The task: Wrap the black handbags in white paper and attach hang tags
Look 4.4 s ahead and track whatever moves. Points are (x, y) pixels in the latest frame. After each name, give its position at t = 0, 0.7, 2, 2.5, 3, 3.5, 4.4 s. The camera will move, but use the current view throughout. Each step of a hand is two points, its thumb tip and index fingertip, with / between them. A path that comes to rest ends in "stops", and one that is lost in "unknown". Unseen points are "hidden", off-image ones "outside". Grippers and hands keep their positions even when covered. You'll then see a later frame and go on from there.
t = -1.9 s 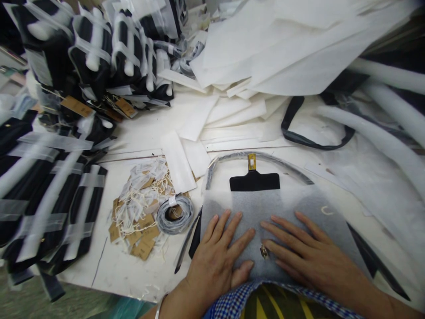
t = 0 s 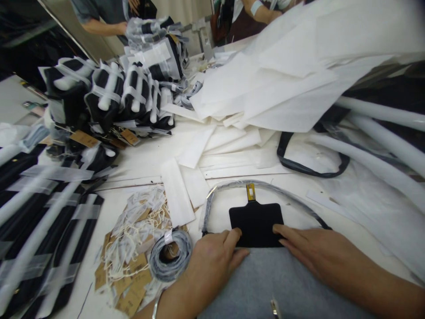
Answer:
black handbag with gold clasp: (264, 273) (265, 278) outside outside outside outside outside
translucent wrapping paper sheet: (267, 282) (279, 287) stops
left hand: (243, 253)/(239, 236) (269, 314)/(267, 266) outside/(273, 293) outside/(272, 289) outside/(270, 289) outside/(272, 289) outside
right hand: (287, 240)/(273, 228) (287, 283)/(277, 241) outside outside/(271, 305) outside/(267, 304) outside/(264, 301) outside/(268, 304)

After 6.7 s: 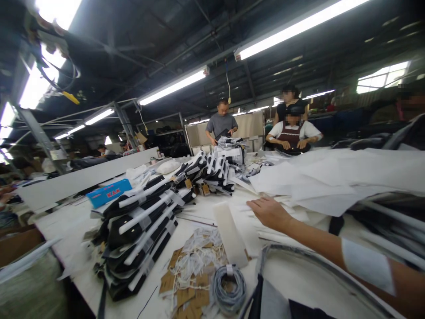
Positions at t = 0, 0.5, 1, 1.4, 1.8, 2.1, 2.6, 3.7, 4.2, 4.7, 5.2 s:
white rectangular foam pad: (266, 213) outside (359, 318) outside outside outside outside outside outside outside outside
right hand: (257, 211)/(249, 206) outside outside/(347, 300) outside outside outside outside outside outside outside outside

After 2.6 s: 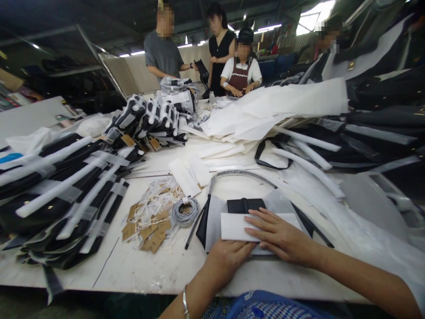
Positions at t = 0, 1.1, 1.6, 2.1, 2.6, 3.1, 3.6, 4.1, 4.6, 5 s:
white foam stick: hidden hidden hidden hidden hidden hidden hidden (304, 162) (313, 152) (305, 184)
left hand: (251, 254)/(257, 244) (249, 254)/(257, 246) (269, 262)/(259, 221) (246, 235)/(259, 226) (262, 248)/(265, 227) (263, 249)/(264, 228) (269, 251)/(263, 227) (262, 246)/(261, 226) (253, 238)/(261, 226) (248, 239)/(261, 223)
right hand: (261, 244)/(245, 231) (259, 246)/(243, 233) (259, 252)/(245, 241) (266, 233)/(269, 244) (283, 252)/(268, 243) (285, 233)/(271, 226) (267, 179)/(259, 179) (277, 179)/(269, 179) (298, 160)/(301, 160) (337, 182)/(325, 173)

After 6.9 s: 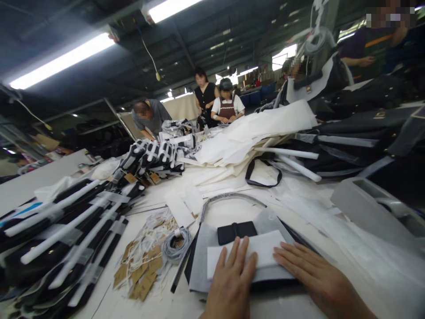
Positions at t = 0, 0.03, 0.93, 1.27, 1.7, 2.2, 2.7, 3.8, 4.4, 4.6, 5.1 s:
black handbag with gold clasp: (242, 248) (242, 248) (242, 248) (240, 247) (235, 245) (228, 236) (220, 225) (222, 223) (223, 225) (223, 225) (221, 222)
translucent wrapping paper sheet: (202, 261) (202, 261) (202, 261) (197, 259) (192, 259) (188, 251) (188, 243) (186, 241) stops
white rectangular foam pad: (247, 254) (247, 254) (247, 254) (245, 254) (237, 250) (224, 234) (216, 223) (214, 221) stops
white foam stick: hidden hidden hidden hidden hidden (259, 237) (241, 220) (243, 214) (244, 216) (244, 215) (240, 213)
thin translucent paper strip: hidden hidden hidden hidden hidden (327, 235) (337, 239) (300, 240) (273, 277) (274, 267) (275, 279)
left hand: (244, 279)/(256, 254) (249, 280)/(257, 254) (261, 269)/(268, 256) (258, 271)/(265, 258) (255, 273)/(255, 249) (221, 258)/(231, 231) (217, 241)/(218, 216) (218, 241)/(220, 213) (220, 241)/(222, 215) (220, 241)/(221, 214) (219, 240)/(218, 213)
right hand: (299, 268)/(275, 257) (299, 268)/(276, 257) (312, 280)/(301, 257) (298, 270)/(286, 257) (292, 262)/(281, 255) (314, 247)/(305, 252) (329, 219)/(327, 227) (294, 249)/(285, 247) (296, 264)/(284, 247) (287, 242)/(280, 243) (286, 234)/(278, 218)

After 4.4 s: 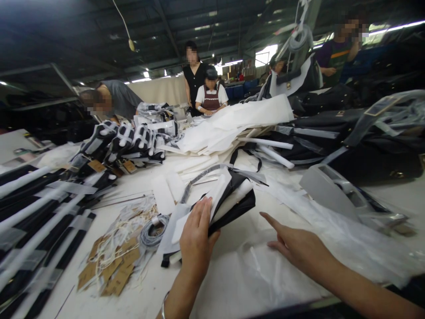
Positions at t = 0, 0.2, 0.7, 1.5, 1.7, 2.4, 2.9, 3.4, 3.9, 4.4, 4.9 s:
black handbag with gold clasp: (209, 211) (210, 211) (207, 209) (208, 209) (210, 209) (216, 218) (227, 227) stops
translucent wrapping paper sheet: (170, 230) (169, 232) (166, 231) (168, 230) (168, 230) (176, 232) (186, 240) stops
white rectangular foam pad: (202, 209) (201, 210) (199, 207) (200, 207) (201, 207) (213, 214) (232, 231) stops
white foam stick: (232, 199) (233, 199) (230, 196) (230, 199) (233, 198) (252, 210) hidden hidden hidden hidden hidden
thin translucent paper strip: (256, 253) (259, 244) (261, 253) (261, 253) (264, 262) (264, 261) (264, 261) (243, 201) (244, 195) (246, 184) (272, 229)
left hand: (206, 227)/(210, 200) (206, 227)/(208, 200) (205, 226)/(206, 198) (206, 225)/(208, 198) (207, 227)/(211, 200) (217, 229)/(228, 208) (244, 240)/(251, 228) (248, 244)/(253, 233) (247, 244)/(252, 232) (245, 245)/(252, 232) (244, 243)/(251, 229)
right hand: (273, 239)/(263, 227) (267, 221)/(261, 223) (267, 215)/(260, 201) (280, 265)/(267, 235) (266, 268)/(254, 241) (263, 237)/(262, 216) (305, 203)/(300, 200) (233, 193)/(236, 189) (234, 188)/(237, 189) (239, 182)/(240, 178) (271, 224)/(260, 225)

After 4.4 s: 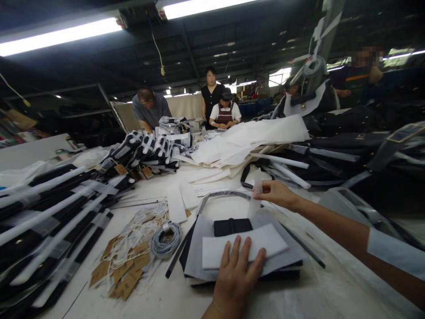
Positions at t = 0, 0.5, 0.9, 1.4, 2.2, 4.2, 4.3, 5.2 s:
thin translucent paper strip: (259, 199) (287, 251) (289, 282) (298, 291) (295, 280) (297, 313) (299, 316) outside
left hand: (257, 265)/(265, 251) (255, 263)/(264, 248) (254, 268)/(262, 250) (251, 270)/(266, 251) (266, 275)/(280, 262) (255, 276)/(280, 266) (256, 277)/(280, 267) (268, 297)/(278, 258)
right hand: (252, 197)/(253, 193) (286, 245)/(274, 244) (297, 272)/(271, 260) (303, 271)/(283, 259) (276, 233)/(264, 225) unknown

